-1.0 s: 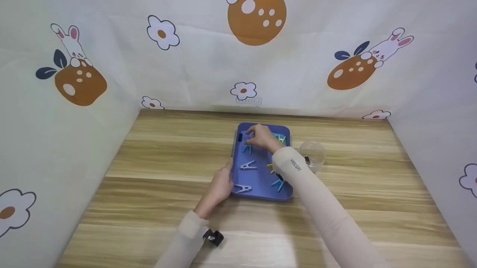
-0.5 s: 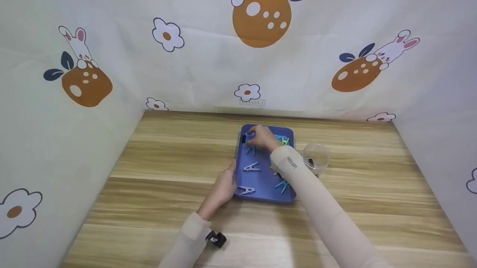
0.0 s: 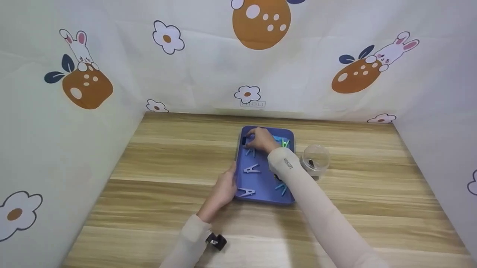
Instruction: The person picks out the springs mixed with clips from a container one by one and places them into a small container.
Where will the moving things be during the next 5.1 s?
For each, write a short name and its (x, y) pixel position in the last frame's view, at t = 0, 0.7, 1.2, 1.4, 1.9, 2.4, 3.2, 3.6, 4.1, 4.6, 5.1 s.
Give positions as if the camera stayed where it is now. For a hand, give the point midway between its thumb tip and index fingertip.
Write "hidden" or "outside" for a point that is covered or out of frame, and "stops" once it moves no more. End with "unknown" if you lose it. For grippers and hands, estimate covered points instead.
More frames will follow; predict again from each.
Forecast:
small black spring: (244, 141) (244, 140) (246, 138) (246, 138) (247, 136) (248, 138) (249, 141) (251, 144) (254, 146) (261, 147) (267, 147)
right hand: (242, 143) (243, 142) (244, 142) (244, 141) (245, 140) (246, 140) (246, 144) (248, 147) (252, 150) (258, 150) (266, 150)

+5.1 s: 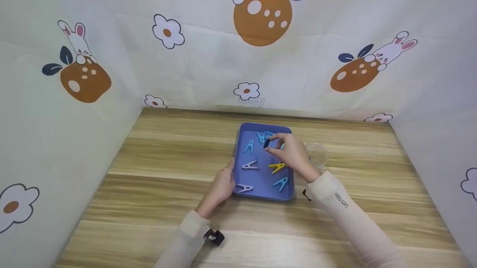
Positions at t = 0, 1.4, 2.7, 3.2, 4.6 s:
small black spring: (266, 144) (289, 144) (308, 148) (315, 151) (313, 159)
right hand: (264, 147) (287, 148) (308, 152) (314, 155) (315, 158)

